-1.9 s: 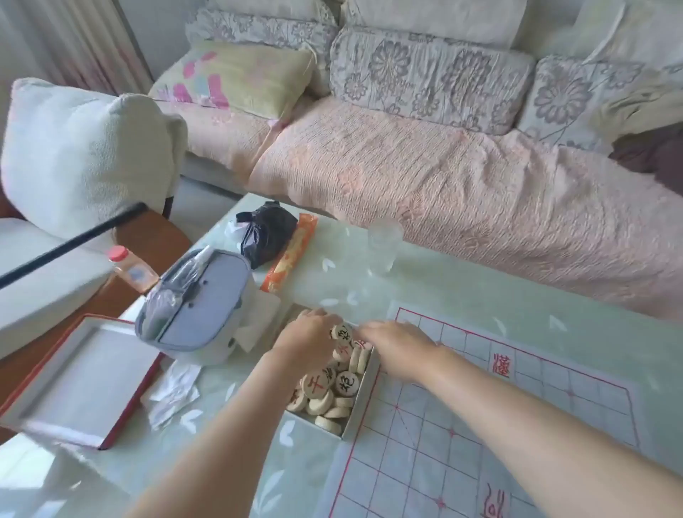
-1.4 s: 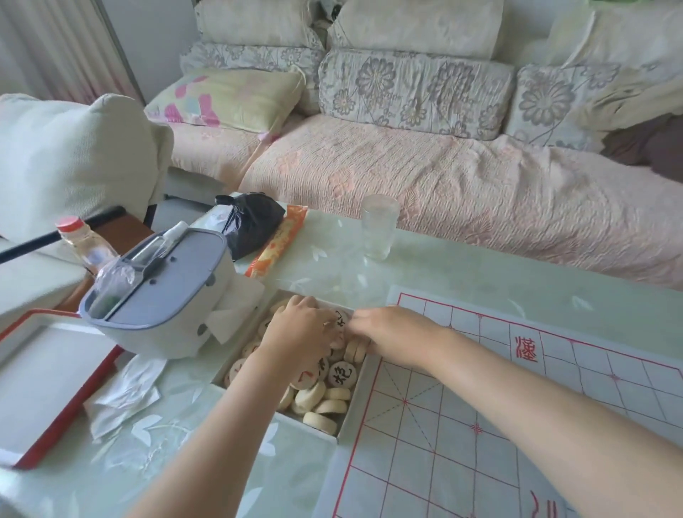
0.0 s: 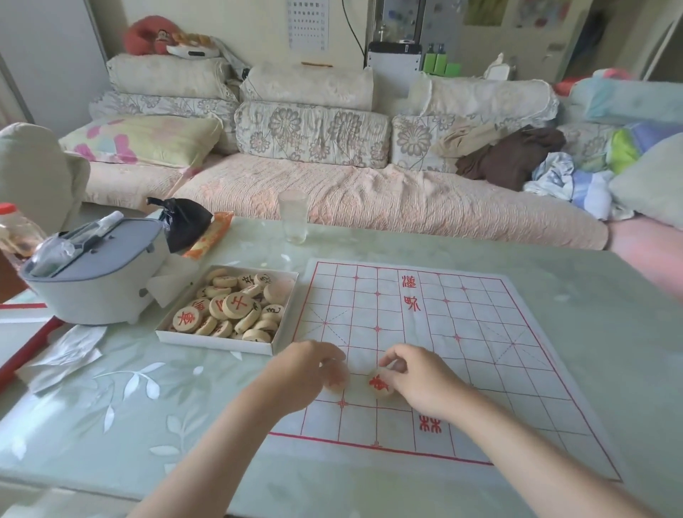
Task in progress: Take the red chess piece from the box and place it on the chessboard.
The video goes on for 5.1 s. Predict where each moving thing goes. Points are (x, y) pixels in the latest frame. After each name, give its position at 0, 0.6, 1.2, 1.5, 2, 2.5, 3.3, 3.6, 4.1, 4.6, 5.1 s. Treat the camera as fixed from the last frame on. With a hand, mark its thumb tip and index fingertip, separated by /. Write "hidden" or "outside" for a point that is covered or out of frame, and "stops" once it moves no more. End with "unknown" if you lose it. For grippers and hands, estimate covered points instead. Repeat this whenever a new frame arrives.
red chariot chess piece: (381, 381) (374, 381) (319, 263) (312, 252) hidden hidden (313, 261) stops
red elephant chess piece: (334, 375) (312, 371) (265, 302) (261, 294) (259, 283) (259, 268) (307, 282) stops
red advisor chess piece: hidden hidden hidden hidden hidden hidden hidden hidden (276, 273) (306, 299) (304, 304)
red advisor chess piece: hidden hidden hidden hidden hidden hidden hidden (239, 304) (239, 305) (253, 295) (264, 290)
left hand: (327, 359)/(345, 355) (319, 386)/(318, 354) (259, 299)/(267, 279) (254, 290)/(268, 273) (252, 276)/(253, 269) (251, 261)/(254, 267) (243, 298)/(240, 277) (227, 290)/(237, 277) (233, 296)/(233, 289) (251, 287)/(245, 279) (258, 279)/(252, 278)
right hand: (381, 368)/(380, 366) (363, 386)/(371, 373) (310, 265)/(319, 265) (306, 255)/(313, 254) (270, 263)/(260, 268) (252, 284)/(251, 265) (301, 280)/(308, 285) (268, 286)/(263, 275) (265, 282)/(271, 257) (296, 303)/(301, 291) (274, 306)/(271, 288)

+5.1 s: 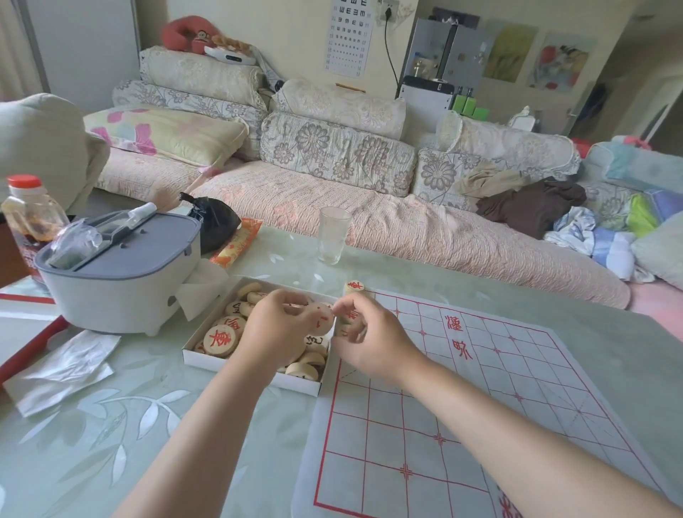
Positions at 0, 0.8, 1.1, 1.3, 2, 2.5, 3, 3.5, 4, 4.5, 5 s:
red advisor chess piece: (319, 317) (344, 375) stops
red soldier chess piece: (324, 312) (324, 312) (324, 312) (321, 310) (325, 298) (439, 310) (422, 293) (419, 301) stops
red horse chess piece: hidden hidden (277, 334) (277, 334) (278, 338) (361, 329) (357, 317) (343, 307) (306, 304) (365, 291) (352, 298)
left hand: (320, 305)/(310, 301) (306, 333)/(307, 322) (266, 323)/(283, 300) (248, 326)/(273, 291) (270, 325)/(278, 308) (347, 312)/(357, 305) (356, 306)/(354, 301) (339, 295)/(335, 291) (294, 291)/(299, 291) (254, 327)/(264, 304) (264, 310)/(270, 303)
right hand: (331, 338)/(333, 317) (332, 389)/(342, 373) (339, 319)/(332, 321) (327, 305)/(322, 292) (325, 305)/(327, 288) (433, 312)/(442, 304) (416, 290)/(424, 290) (365, 304)/(358, 288) (304, 320)/(308, 298) (355, 294)/(371, 289) (343, 295)/(354, 299)

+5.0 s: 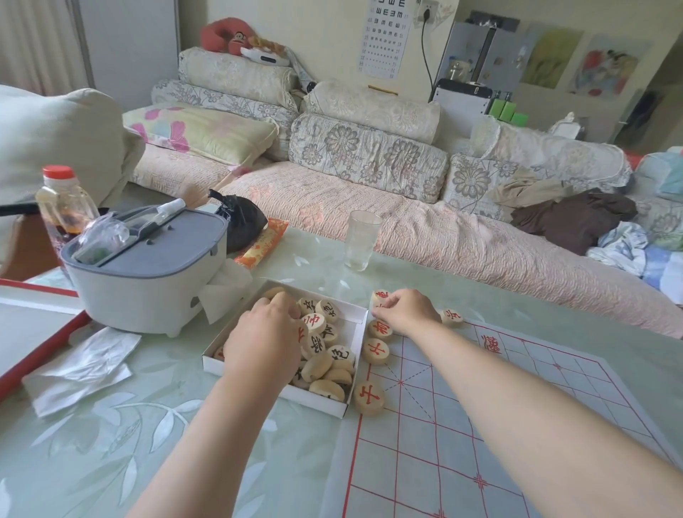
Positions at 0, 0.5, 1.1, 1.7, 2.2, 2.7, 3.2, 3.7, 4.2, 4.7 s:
red elephant chess piece: (297, 331) (335, 324) (367, 404) (357, 434) stops
red general chess piece: (313, 321) (313, 321) (313, 321) (313, 321) (311, 320) (315, 315) (385, 343) (374, 368) stops
red chariot chess piece: (240, 347) (240, 347) (240, 347) (240, 347) (249, 347) (258, 347) (308, 342) (315, 346) (337, 365) (343, 476)
left hand: (289, 319)/(296, 311) (333, 314)/(323, 312) (329, 393)/(336, 368) (299, 375)/(311, 359) (232, 352)/(250, 328) (241, 342)/(245, 327) (308, 340)/(312, 333) (316, 344)/(317, 334) (341, 362)/(323, 355) (305, 478)/(319, 461)
right hand: (372, 306)/(383, 311) (355, 329)/(349, 307) (351, 428)/(373, 403) (350, 397)/(364, 408) (316, 316)/(322, 310) (316, 308)/(320, 299) (395, 342)/(394, 336) (376, 367)/(382, 371) (340, 397)/(341, 358) outside/(342, 485)

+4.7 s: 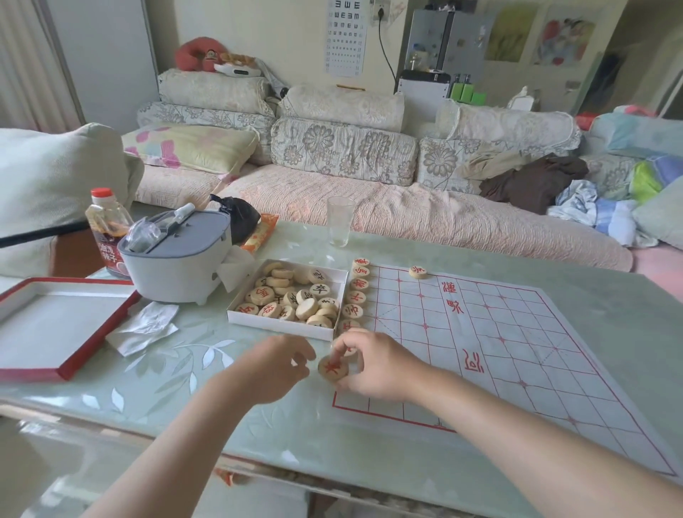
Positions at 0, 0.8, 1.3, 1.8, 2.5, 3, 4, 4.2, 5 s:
red chariot chess piece: (333, 367) (338, 402) stops
red soldier chess piece: hidden hidden (279, 293) (300, 293) (420, 316) (447, 350) (423, 291) stops
red cannon chess piece: hidden hidden (266, 308) (317, 311) (399, 315) (413, 348) (407, 347) (407, 340) (392, 295)
left hand: (307, 367)/(315, 358) (262, 314)/(270, 310) (262, 304)/(264, 304) (269, 299)/(267, 305) (402, 316)/(402, 308) (416, 354)/(424, 349) (414, 359)/(417, 333) (413, 356)/(410, 326) (393, 289)/(386, 294)
right hand: (332, 384)/(330, 363) (306, 315)/(297, 313) (284, 308)/(262, 280) (291, 300)/(291, 280) (408, 319)/(410, 299) (442, 354)/(438, 332) (422, 294)/(423, 290) (421, 307)/(415, 307) (388, 302)/(390, 284)

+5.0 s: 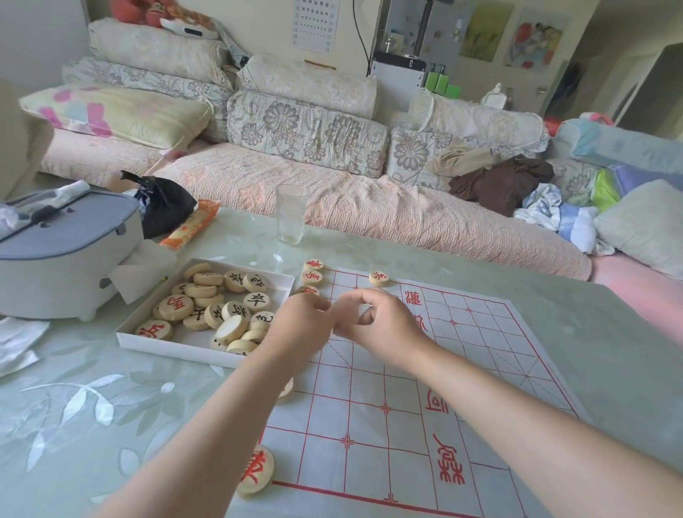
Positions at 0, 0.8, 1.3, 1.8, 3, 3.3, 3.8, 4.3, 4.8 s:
red cannon chess piece: (341, 315) (355, 285) stops
red horse chess piece: (176, 307) (176, 307) hidden hidden (227, 306) (229, 305) (340, 315) (405, 376) (381, 368)
red soldier chess piece: (153, 330) (153, 330) (153, 330) hidden hidden hidden (302, 321) (386, 396) (381, 403)
left hand: (343, 308)/(335, 312) (295, 325)/(306, 319) (229, 301)/(239, 289) (149, 315)/(157, 310) (188, 325)/(179, 329) (182, 305)/(181, 299) (294, 301)/(306, 292) (388, 386)/(389, 373) (384, 363)/(388, 349)
right hand: (335, 326)/(340, 301) (348, 282)/(356, 282) (251, 280)/(246, 279) (170, 311)/(163, 300) (210, 319)/(211, 285) (210, 320)/(211, 286) (323, 327)/(329, 305) (397, 382)/(395, 359) (379, 386)/(382, 336)

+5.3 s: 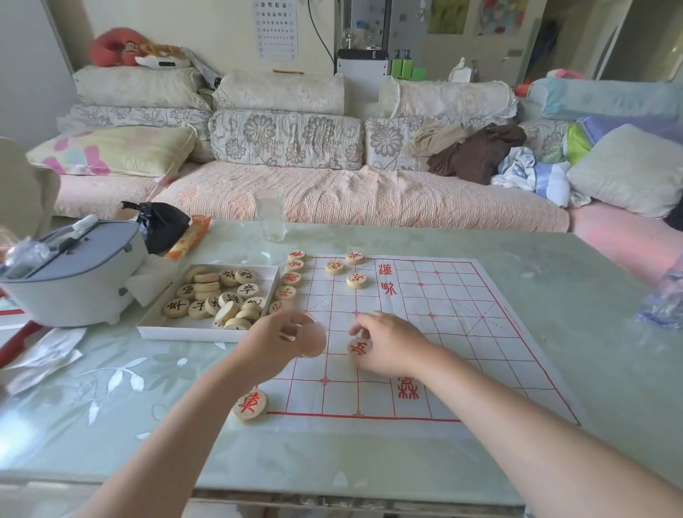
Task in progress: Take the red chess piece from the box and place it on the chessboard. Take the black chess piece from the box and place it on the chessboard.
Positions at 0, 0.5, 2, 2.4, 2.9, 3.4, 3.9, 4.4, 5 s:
red horse chess piece: (311, 339) (284, 347) (259, 373) stops
black advisor chess piece: hidden hidden (211, 310) (208, 295) (212, 303) (221, 292) (370, 317) (433, 343) (473, 351)
black elephant chess piece: hidden hidden hidden hidden (235, 292) (259, 284) (396, 309) (458, 344) (542, 344)
left hand: (312, 343)/(314, 327) (276, 346)/(282, 343) (199, 316)/(208, 303) (219, 306)/(211, 275) (220, 312)/(210, 286) (232, 298)/(222, 277) (378, 327)/(372, 299) (440, 350)/(437, 330) (479, 366)/(480, 338)
right hand: (350, 349)/(349, 331) (281, 363)/(281, 340) (199, 315)/(213, 307) (208, 274)/(222, 298) (239, 304)/(228, 305) (269, 273)/(253, 273) (400, 321)/(390, 297) (452, 346)/(452, 337) (532, 348)/(533, 339)

